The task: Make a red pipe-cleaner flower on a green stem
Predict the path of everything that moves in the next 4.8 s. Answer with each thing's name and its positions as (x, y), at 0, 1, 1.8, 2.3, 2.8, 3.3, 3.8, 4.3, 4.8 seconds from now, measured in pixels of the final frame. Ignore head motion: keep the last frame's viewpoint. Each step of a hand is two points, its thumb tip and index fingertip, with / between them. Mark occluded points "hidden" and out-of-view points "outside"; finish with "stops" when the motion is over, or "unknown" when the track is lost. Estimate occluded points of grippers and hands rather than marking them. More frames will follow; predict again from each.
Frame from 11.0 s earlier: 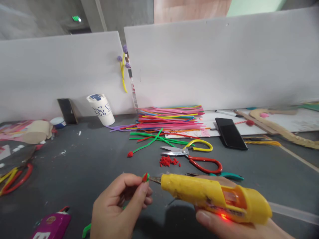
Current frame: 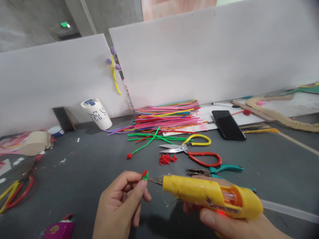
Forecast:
green pipe-cleaner stem with red bud: (146, 178) (149, 181) (135, 175) (142, 179) (150, 183) (157, 187) (166, 193) stops
yellow hot glue gun: (209, 196) (209, 193) (185, 186) (192, 212) stops
small red pipe-cleaner petal: hidden hidden hidden hidden (175, 159) (171, 199) (172, 193) (171, 191) (169, 189)
left hand: (147, 178)/(145, 184) (152, 180)/(149, 188) (139, 178)/(137, 183) unknown
right hand: (191, 212)/(190, 209) (187, 209)/(191, 205) (184, 206)/(176, 201) (179, 174)/(187, 182) (174, 161)/(174, 159) (173, 200)/(167, 199) (174, 189)/(176, 194) (174, 191)/(177, 196) (170, 188)/(175, 194)

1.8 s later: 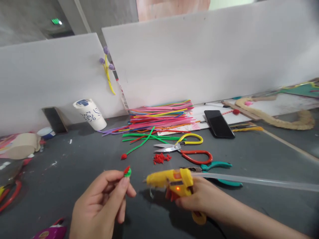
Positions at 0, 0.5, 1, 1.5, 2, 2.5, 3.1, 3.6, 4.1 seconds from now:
green pipe-cleaner stem with red bud: (128, 175) (135, 178) (142, 182) (150, 185) (158, 191) (159, 193) (159, 193) (151, 188) (144, 182)
yellow hot glue gun: (175, 183) (182, 207) stops
small red pipe-cleaner petal: hidden hidden (168, 158) (163, 197) (164, 190) (163, 189) (161, 186) (152, 179) (143, 172)
right hand: (176, 203)/(169, 198) (172, 172)/(180, 179) (168, 159)/(168, 158) (165, 197)/(159, 196) (165, 186)/(167, 191) (165, 188)/(169, 193) (161, 186)/(166, 191) (163, 187)/(171, 196) (150, 224)/(147, 207)

